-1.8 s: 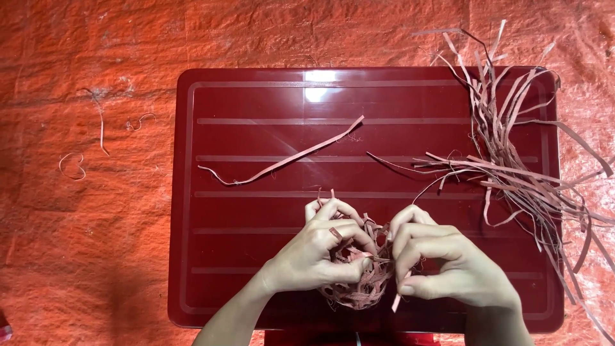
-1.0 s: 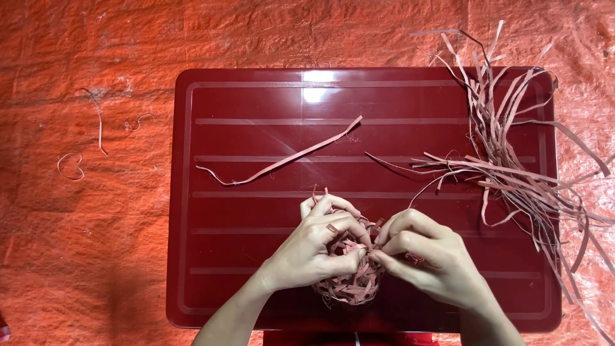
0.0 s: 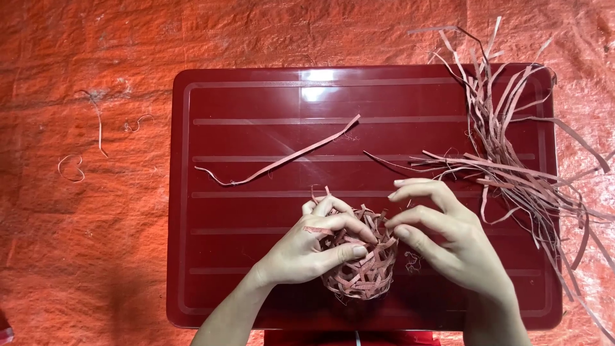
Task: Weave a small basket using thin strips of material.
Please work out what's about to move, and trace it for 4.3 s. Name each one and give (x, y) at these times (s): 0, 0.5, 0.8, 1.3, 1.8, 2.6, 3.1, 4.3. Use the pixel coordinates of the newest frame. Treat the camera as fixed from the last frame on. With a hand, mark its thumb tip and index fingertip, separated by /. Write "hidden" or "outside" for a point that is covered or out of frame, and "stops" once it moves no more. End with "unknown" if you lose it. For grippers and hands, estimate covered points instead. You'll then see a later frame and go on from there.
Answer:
small pink woven basket: (358, 255) (350, 261) (347, 262) (360, 250) (356, 249) (360, 242) (361, 240) (367, 241)
left hand: (364, 253)/(372, 241) (366, 255)/(371, 243) (365, 257)/(371, 245) (360, 252)/(365, 238) (367, 258)/(374, 248) (357, 235)/(365, 224) (358, 235)/(363, 233) (362, 235)/(357, 199)
right hand: (399, 230)/(390, 229) (385, 245)/(382, 250) (375, 263)/(379, 258) (392, 240)/(384, 234) (382, 256)/(388, 255) (368, 274)/(359, 269) (359, 269)/(365, 260) (401, 238)/(392, 237)

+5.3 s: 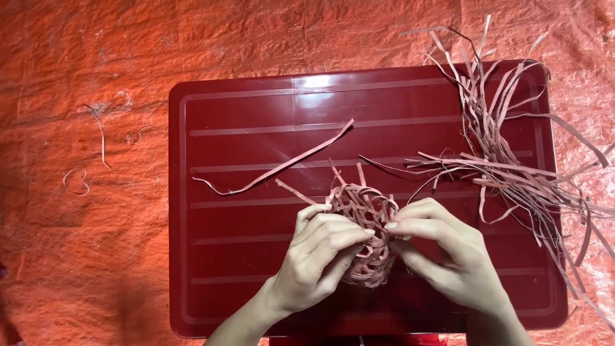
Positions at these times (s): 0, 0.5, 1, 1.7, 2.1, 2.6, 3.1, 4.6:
left hand: (358, 245)/(369, 235) (364, 245)/(370, 238) (365, 245)/(371, 236) (366, 249)/(368, 246) (372, 257)/(371, 251) (365, 254)/(369, 249) (366, 249)/(367, 247) (359, 242)/(370, 228)
right hand: (395, 248)/(390, 228) (394, 246)/(400, 221) (394, 232)/(400, 205) (393, 263)/(383, 266) (380, 267)/(393, 262) (379, 258)/(396, 256) (373, 266)/(379, 252) (391, 251)/(384, 248)

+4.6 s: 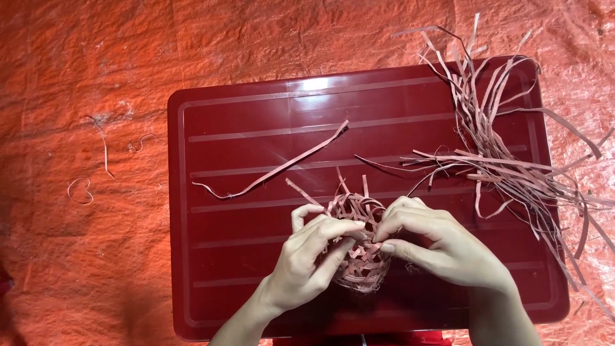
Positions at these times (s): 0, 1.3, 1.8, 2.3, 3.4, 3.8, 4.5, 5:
small pink woven basket: (358, 243) (361, 243) (388, 252) (376, 234) (353, 194) (349, 193) (344, 186) (357, 188)
left hand: (352, 242)/(361, 227) (362, 255)/(367, 254) (367, 268)/(382, 253) (363, 255)/(371, 234) (355, 243)/(341, 213) (358, 245)/(345, 224) (353, 238)/(353, 227) (351, 237)/(347, 221)
right hand: (383, 250)/(377, 247) (386, 247)/(381, 246) (403, 260)/(394, 259) (387, 250)/(386, 232) (367, 240)/(368, 242) (364, 241)/(370, 244) (366, 231)/(369, 230) (367, 236)/(372, 225)

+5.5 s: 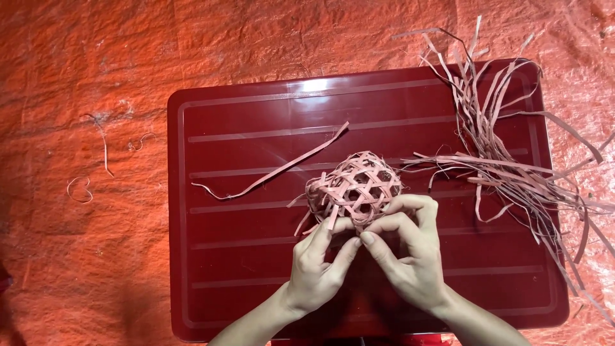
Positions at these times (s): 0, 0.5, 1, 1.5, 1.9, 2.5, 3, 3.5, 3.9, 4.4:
small pink woven basket: (357, 190) (350, 191) (348, 193) (348, 190) (352, 190) (352, 186) (352, 192) (347, 193) (339, 200) (347, 192)
left hand: (357, 241)/(341, 205) (357, 243)/(349, 226) (353, 242)/(350, 228) (352, 243)/(353, 228) (347, 241)/(346, 227) (351, 236)/(348, 228) (358, 237)/(350, 223) (356, 236)/(356, 223) (368, 243)/(351, 226) (353, 239)/(352, 226)

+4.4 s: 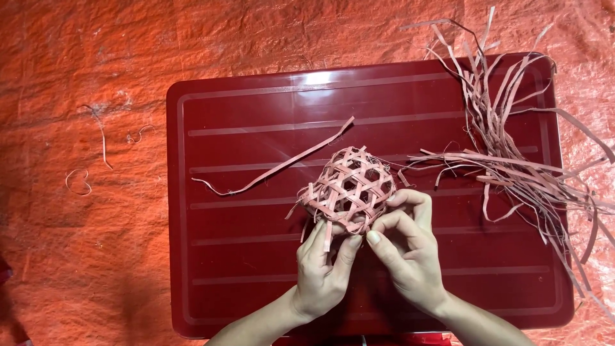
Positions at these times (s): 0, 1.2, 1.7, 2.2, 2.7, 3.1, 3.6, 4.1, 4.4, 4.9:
small pink woven basket: (351, 189) (350, 202) (367, 203) (354, 226) (359, 240) stops
left hand: (356, 237)/(355, 225) (355, 238)/(350, 226) (329, 227)/(342, 222) (357, 248)/(359, 231) (347, 266)/(360, 252) (353, 254)/(361, 249) (358, 258)/(366, 254) (359, 261)/(362, 255) (357, 258)/(358, 259) (352, 251)/(349, 252)
right hand: (372, 235)/(374, 237) (393, 208)/(404, 168) (382, 223)/(398, 168) (393, 223)/(398, 203) (370, 250)/(367, 243) (381, 248)/(376, 255) (383, 248)/(370, 258) (365, 259)/(377, 254) (362, 255)/(379, 253) (361, 253)/(366, 244)

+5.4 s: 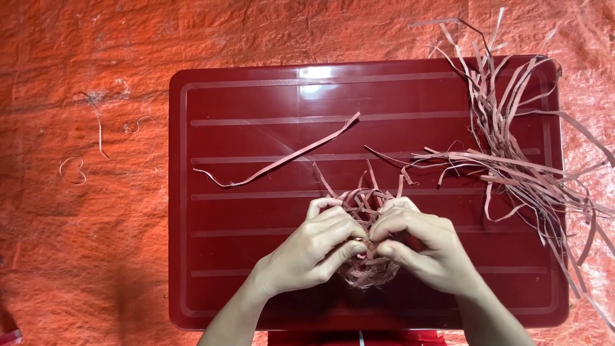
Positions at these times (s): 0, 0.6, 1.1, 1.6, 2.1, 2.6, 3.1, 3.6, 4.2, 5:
small pink woven basket: (369, 238) (369, 237) (370, 217) (374, 237) (377, 232) (385, 225) (380, 232) (372, 241) (367, 243) (372, 248)
left hand: (363, 245)/(362, 248) (366, 246)/(362, 245) (356, 236)/(359, 233) (346, 232)/(353, 241) (366, 247)/(368, 234) (366, 246)/(368, 236) (358, 249)/(362, 241) (355, 250)/(360, 242) (356, 251)/(359, 244) (367, 262)/(370, 249)
right hand: (380, 251)/(376, 240) (383, 233)/(388, 241) (418, 235)/(426, 185) (397, 235)/(401, 235) (391, 236)/(395, 234) (381, 242)/(378, 226) (420, 236)/(410, 219) (394, 250)/(385, 229) (389, 253)/(385, 229) (381, 258)/(376, 242)

